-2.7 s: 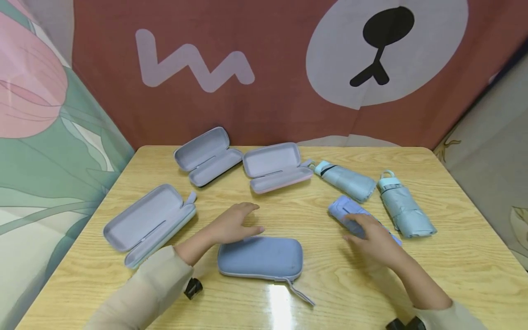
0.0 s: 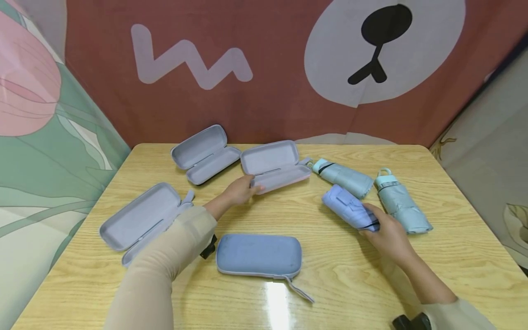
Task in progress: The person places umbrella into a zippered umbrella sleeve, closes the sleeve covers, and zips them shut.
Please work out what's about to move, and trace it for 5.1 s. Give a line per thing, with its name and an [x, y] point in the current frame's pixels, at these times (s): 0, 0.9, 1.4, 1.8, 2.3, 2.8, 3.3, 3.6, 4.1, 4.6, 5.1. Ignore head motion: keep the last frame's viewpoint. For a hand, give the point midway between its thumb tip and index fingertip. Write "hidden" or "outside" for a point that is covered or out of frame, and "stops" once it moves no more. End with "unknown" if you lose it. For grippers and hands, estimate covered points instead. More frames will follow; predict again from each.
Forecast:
pink zippered case with gray lining: [275, 167] [279, 172] [281, 176] [284, 179] [289, 184] [292, 188] stops
periwinkle blue folded umbrella: [353, 210] [341, 201] [327, 199] [321, 199] [315, 200] [306, 202] [299, 203] [296, 202] [292, 202] stops
left hand: [261, 180] [261, 186] [261, 188] [263, 191] [266, 197] [269, 200] stops
right hand: [367, 219] [354, 208] [339, 206] [334, 204] [328, 203] [319, 203] [309, 203] [306, 202] [300, 203] [298, 204] [312, 202]

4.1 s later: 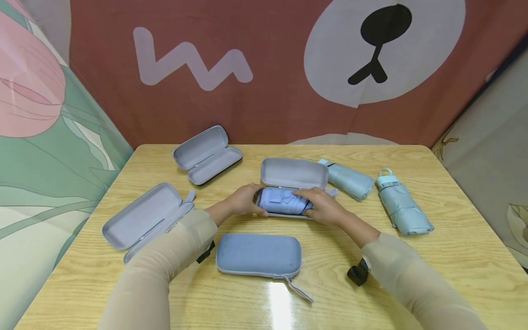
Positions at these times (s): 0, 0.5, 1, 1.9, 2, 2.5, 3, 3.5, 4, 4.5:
pink zippered case with gray lining: [292, 188] [292, 188] [292, 188] [293, 189] [293, 189] [292, 190] [292, 192] [292, 195] [291, 198] [291, 200]
left hand: [270, 200] [270, 200] [269, 200] [270, 197] [270, 193] [263, 171] [263, 173] [264, 182] [263, 189] [263, 192]
right hand: [300, 203] [298, 204] [312, 202] [327, 174] [327, 173] [330, 168] [326, 172] [324, 180] [318, 184] [316, 191]

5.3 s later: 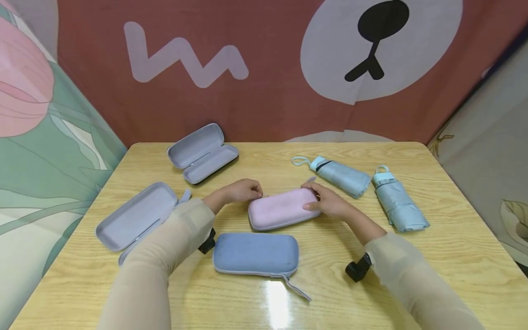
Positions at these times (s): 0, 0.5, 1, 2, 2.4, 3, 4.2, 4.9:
pink zippered case with gray lining: [284, 209] [281, 211] [281, 212] [280, 211] [282, 212] [285, 203] [285, 195] [285, 193]
left hand: [264, 196] [268, 200] [266, 201] [261, 201] [256, 200] [252, 195] [246, 201] [248, 199]
right hand: [304, 195] [301, 196] [296, 203] [291, 208] [292, 207] [295, 200] [293, 193] [291, 193]

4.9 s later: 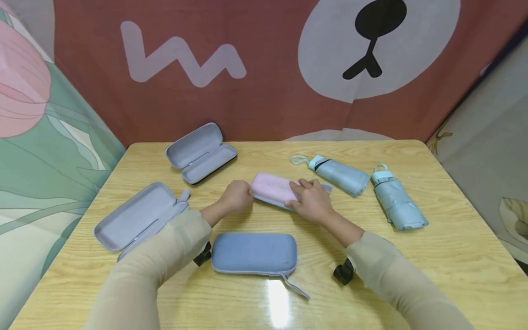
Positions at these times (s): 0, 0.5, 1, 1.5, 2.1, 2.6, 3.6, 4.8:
pink zippered case with gray lining: [284, 192] [283, 193] [282, 193] [279, 194] [276, 192] [276, 192] [274, 192] [272, 190]
left hand: [246, 199] [246, 193] [250, 187] [249, 187] [259, 201] [261, 201] [257, 187] [252, 197]
right hand: [290, 192] [294, 197] [296, 207] [293, 208] [288, 207] [287, 206] [283, 204] [277, 201]

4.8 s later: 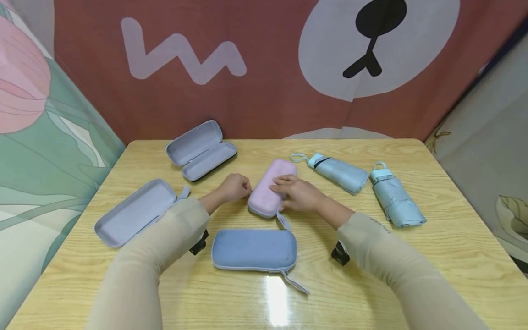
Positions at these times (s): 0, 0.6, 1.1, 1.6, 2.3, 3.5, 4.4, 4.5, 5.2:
pink zippered case with gray lining: [272, 188] [270, 186] [270, 186] [273, 187] [291, 201] [307, 209] [319, 215] stops
left hand: [252, 194] [241, 201] [240, 202] [243, 195] [259, 200] [271, 216] [285, 223] stops
right hand: [276, 198] [272, 196] [267, 192] [270, 189] [294, 200] [310, 210] [321, 216] [321, 216] [324, 210]

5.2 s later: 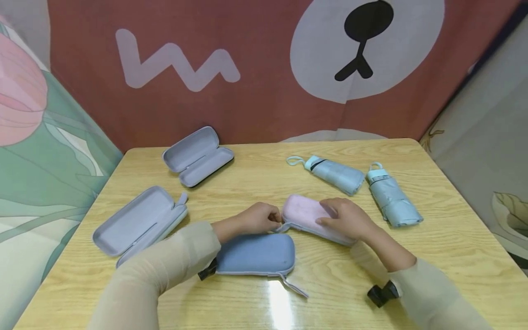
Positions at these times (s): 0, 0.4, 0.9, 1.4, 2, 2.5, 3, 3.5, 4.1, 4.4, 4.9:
pale blue open case with gray lining: [141, 228] [141, 228] [141, 228] [141, 228] [141, 228] [141, 228] [141, 228] [141, 228] [143, 228] [149, 226] [166, 218]
left hand: [283, 225] [268, 212] [240, 201] [214, 199] [184, 205] [162, 216] [146, 231] [142, 236] [146, 239] [152, 240] [169, 233]
right hand: [321, 212] [322, 203] [330, 191] [337, 180] [340, 176] [341, 176] [343, 174] [342, 174] [343, 174] stops

